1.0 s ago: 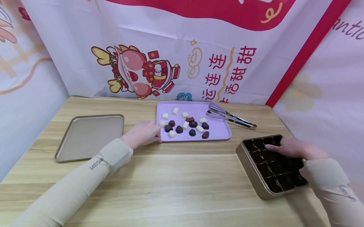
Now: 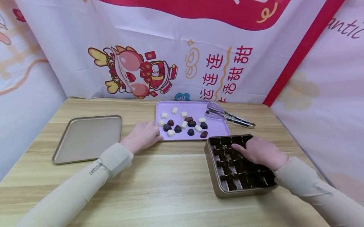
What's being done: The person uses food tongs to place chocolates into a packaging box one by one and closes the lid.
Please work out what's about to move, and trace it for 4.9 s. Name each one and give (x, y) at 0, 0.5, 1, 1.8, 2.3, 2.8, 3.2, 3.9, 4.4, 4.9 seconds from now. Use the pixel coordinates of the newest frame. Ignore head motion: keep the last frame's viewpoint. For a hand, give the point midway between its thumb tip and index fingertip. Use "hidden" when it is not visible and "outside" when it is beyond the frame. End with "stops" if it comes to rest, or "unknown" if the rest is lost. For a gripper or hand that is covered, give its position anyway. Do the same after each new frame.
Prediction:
square tin box with compartments: (241, 165) (218, 166) (202, 169) (185, 172) stops
metal food tongs: (227, 116) (227, 116) (227, 116) (227, 116) (227, 116) (227, 115) (227, 115) (225, 118) (224, 127) (219, 127)
left hand: (157, 138) (177, 139) (172, 141) (160, 142) stops
right hand: (238, 152) (228, 148) (217, 151) (208, 144) (235, 116) (233, 121) (231, 120) (227, 122) (227, 130) (222, 131)

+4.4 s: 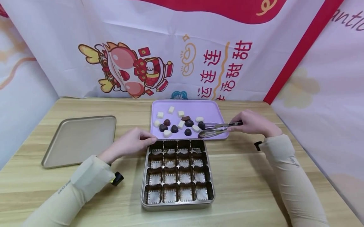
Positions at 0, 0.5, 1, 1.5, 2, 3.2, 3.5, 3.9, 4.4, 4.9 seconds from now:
metal food tongs: (222, 127) (217, 128) (214, 125) (213, 122) (192, 129) (208, 113) (222, 117) (220, 121) (218, 121) (217, 119)
brown oval chocolate: (202, 134) (197, 131) (195, 127) (195, 122) (173, 130) hidden hidden hidden hidden hidden
right hand: (225, 130) (220, 131) (217, 129) (217, 126) (203, 134) (217, 120) (227, 121) (223, 126) (220, 126) (220, 125)

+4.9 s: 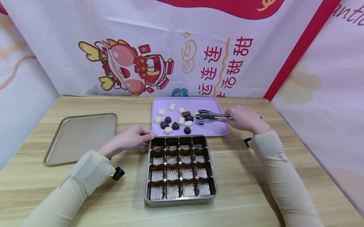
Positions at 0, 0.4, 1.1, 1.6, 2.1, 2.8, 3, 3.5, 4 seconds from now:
metal food tongs: (218, 116) (218, 118) (211, 116) (194, 134) (192, 137) (220, 111) (209, 119) (207, 125) (206, 126)
dark heart-shaped chocolate: (201, 118) (201, 118) (192, 117) (173, 137) (171, 140) (172, 148) stops
right hand: (221, 122) (220, 123) (217, 121) (204, 138) (202, 141) (223, 117) (215, 123) (211, 128) (209, 130)

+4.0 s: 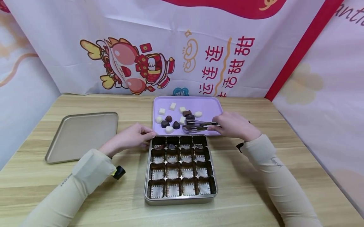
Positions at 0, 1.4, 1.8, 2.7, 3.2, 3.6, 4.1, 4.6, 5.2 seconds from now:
metal food tongs: (207, 125) (207, 135) (205, 133) (209, 116) (208, 117) (206, 117) (213, 115) (217, 122) (222, 133)
dark round chocolate: (188, 128) (186, 138) (185, 146) stops
dark ridged chocolate: (190, 117) (190, 117) (190, 117) (190, 117) (191, 114) (189, 114) (196, 114) (196, 123) (200, 138)
right hand: (210, 129) (215, 140) (214, 136) (212, 121) (210, 122) (209, 122) (215, 120) (224, 127) (229, 139)

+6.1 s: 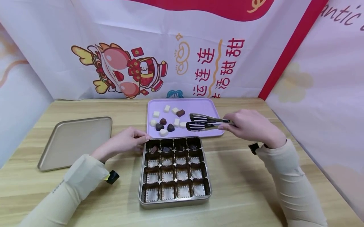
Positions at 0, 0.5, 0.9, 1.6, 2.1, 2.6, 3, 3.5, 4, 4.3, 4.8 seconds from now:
metal food tongs: (214, 122) (205, 121) (204, 118) (200, 123) (204, 120) (199, 123) (190, 131) (177, 145) (173, 150) (173, 150) (208, 111)
white oval chocolate: (183, 125) (183, 125) (183, 125) (182, 123) (185, 120) (179, 123) (170, 132) (157, 148) (152, 154) (151, 163) (151, 163)
right hand: (220, 128) (213, 126) (209, 123) (203, 127) (207, 124) (207, 128) (202, 136) (189, 148) (184, 152) (184, 152) (212, 120)

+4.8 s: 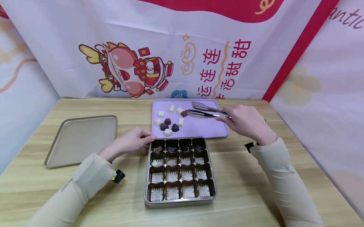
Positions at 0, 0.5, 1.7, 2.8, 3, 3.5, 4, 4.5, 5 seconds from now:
metal food tongs: (214, 112) (217, 116) (210, 116) (193, 144) (193, 144) (192, 150) (198, 130) (199, 119) (196, 123)
white oval chocolate: (197, 116) (197, 116) (192, 113) (172, 147) (173, 148) (172, 155) (172, 162) stops
right hand: (218, 121) (219, 121) (212, 122) (205, 147) (205, 149) (203, 153) (208, 135) (203, 125) (197, 129)

